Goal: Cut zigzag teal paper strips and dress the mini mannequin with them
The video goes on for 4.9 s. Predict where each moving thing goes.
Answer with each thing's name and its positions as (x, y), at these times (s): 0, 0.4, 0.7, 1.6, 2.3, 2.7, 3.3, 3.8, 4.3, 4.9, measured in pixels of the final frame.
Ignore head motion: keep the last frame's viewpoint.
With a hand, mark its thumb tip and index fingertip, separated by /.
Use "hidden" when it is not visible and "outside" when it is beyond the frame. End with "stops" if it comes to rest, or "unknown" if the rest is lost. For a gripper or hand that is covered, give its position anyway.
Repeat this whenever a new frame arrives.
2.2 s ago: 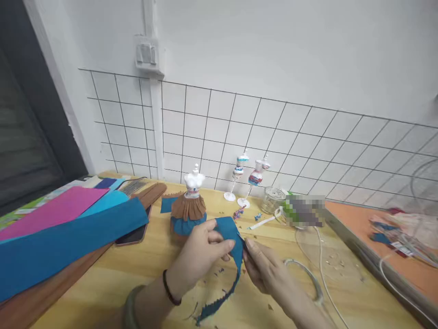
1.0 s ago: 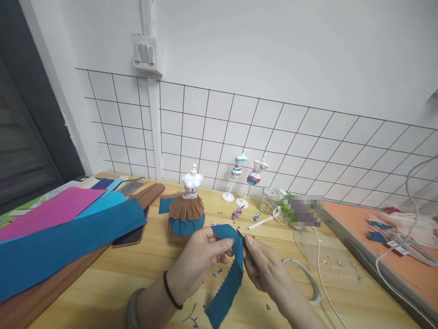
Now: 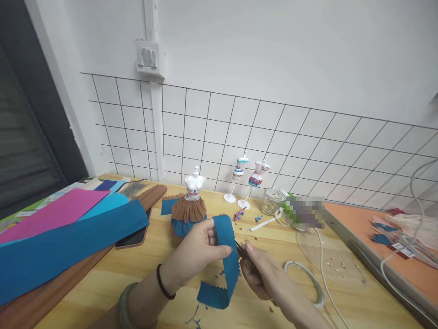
left hand: (239, 252)/(236, 234) (238, 254)/(234, 235) (238, 253)/(235, 238) (237, 253)/(235, 241) (237, 253)/(235, 243) (237, 252)/(235, 243) (235, 246)/(236, 243) (239, 245)/(232, 231) (239, 241)/(228, 229) (240, 245)/(226, 214)
right hand: (244, 241)/(246, 269) (240, 246)/(248, 274) (239, 246)/(244, 272) (238, 247)/(245, 276) (238, 248)/(246, 276) (238, 247)/(244, 275) (238, 247)/(246, 276) (241, 243)/(248, 269) (242, 240)/(247, 267) (243, 238)/(248, 265)

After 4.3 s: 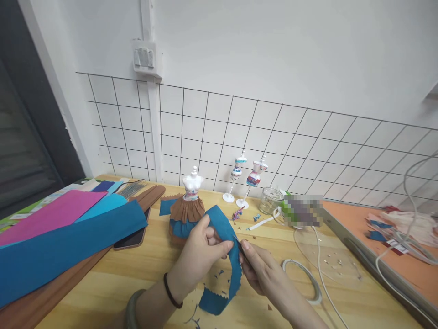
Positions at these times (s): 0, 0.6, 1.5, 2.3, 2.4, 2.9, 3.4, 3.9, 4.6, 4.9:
teal zigzag-edged paper strip: (235, 252) (233, 251) (234, 248) (231, 253) (233, 257) (232, 260) stops
small dark thread snips: (240, 245) (241, 244) (250, 242) (243, 250) (240, 253) stops
left hand: (238, 240)/(227, 228) (238, 244)/(225, 214) (237, 241)/(225, 212) (234, 244)/(230, 223) (235, 249)/(231, 225) (235, 253)/(234, 228) (235, 255)/(235, 243) (235, 254)/(236, 243) (237, 256)/(235, 247) (237, 254)/(238, 246)
right hand: (240, 239)/(246, 266) (242, 237)/(246, 264) (253, 230)/(242, 247) (243, 238)/(248, 267) (241, 242)/(250, 272) (242, 244)/(249, 276) (239, 246)/(252, 277) stops

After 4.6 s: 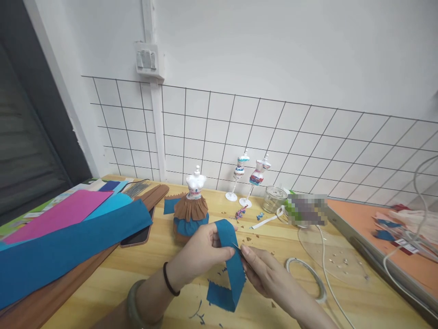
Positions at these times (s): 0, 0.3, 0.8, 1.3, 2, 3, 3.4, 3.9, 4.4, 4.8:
teal zigzag-edged paper strip: (235, 260) (235, 259) (235, 258) (238, 252) (240, 252) (238, 251) (235, 250) (235, 258) stops
small dark thread snips: (240, 251) (240, 250) (241, 248) (244, 244) (244, 243) (252, 240) (253, 248) (246, 254) (243, 253) (242, 252)
left hand: (240, 253)/(238, 244) (241, 252)/(241, 244) (240, 251)/(238, 241) (242, 246)/(238, 231) (243, 245)/(238, 240) (242, 238)/(235, 234) (240, 240)/(234, 235) (241, 251)/(238, 237) stops
right hand: (242, 244)/(255, 274) (241, 247)/(253, 274) (243, 245)/(251, 272) (247, 237)/(253, 265) (243, 237)/(252, 265) (252, 232)/(241, 243) (235, 252)/(246, 261) (246, 242)/(261, 277) (242, 245)/(257, 277) (241, 244)/(257, 277)

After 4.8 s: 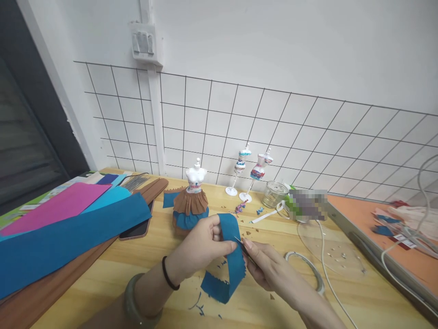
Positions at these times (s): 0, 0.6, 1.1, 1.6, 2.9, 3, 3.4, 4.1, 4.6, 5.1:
teal zigzag-edged paper strip: (235, 254) (235, 250) (241, 245) (245, 242) (235, 245) (235, 246) (235, 250) stops
small dark thread snips: (243, 246) (243, 244) (248, 240) (250, 237) (245, 235) (247, 244) (245, 244) (243, 244) stops
left hand: (242, 247)/(239, 234) (239, 238)/(237, 230) (241, 233)/(235, 224) (244, 233)/(235, 220) (239, 232)/(234, 224) (241, 237)/(235, 224) (240, 242)/(236, 223) stops
right hand: (242, 238)/(258, 270) (243, 237)/(256, 268) (247, 233)/(253, 261) (249, 229)/(261, 259) (244, 236)/(251, 256) (247, 232)/(254, 259) (246, 236)/(254, 266) (243, 238)/(253, 266) stops

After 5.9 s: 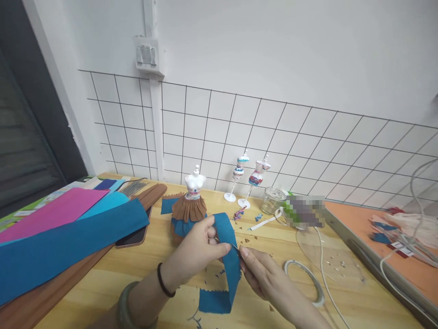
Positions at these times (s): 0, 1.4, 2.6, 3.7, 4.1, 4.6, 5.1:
teal zigzag-edged paper strip: (231, 258) (242, 246) (234, 253) (232, 258) (233, 260) (234, 257) (236, 254)
small dark thread snips: (239, 251) (247, 241) (250, 243) (241, 252) (242, 252) (241, 251) (241, 245)
right hand: (241, 246)/(250, 275) (247, 236)/(254, 263) (239, 244)/(242, 260) (243, 243)/(254, 275) (241, 245)/(254, 276) (241, 244)/(252, 274) (245, 240)/(247, 269)

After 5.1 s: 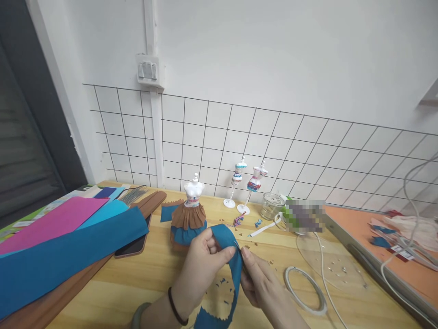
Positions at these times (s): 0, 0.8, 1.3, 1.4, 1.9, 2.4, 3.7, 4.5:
teal zigzag-edged paper strip: (236, 261) (237, 261) (236, 260) (236, 261) (235, 262) (237, 262) (231, 259) (231, 272)
small dark thread snips: (241, 252) (240, 249) (239, 250) (239, 250) (238, 250) (240, 249) (244, 253) (240, 263)
left hand: (240, 249)/(232, 240) (238, 249)/(229, 245) (237, 247)/(231, 240) (237, 247)/(230, 240) (236, 247)/(229, 244) (236, 248)/(230, 244) (238, 248)/(230, 232) (242, 265)/(237, 241)
right hand: (245, 247)/(248, 277) (242, 247)/(246, 276) (241, 249)/(244, 277) (242, 249)/(242, 278) (241, 249)/(241, 277) (241, 247)/(245, 275) (244, 243)/(238, 263) (244, 256)/(259, 292)

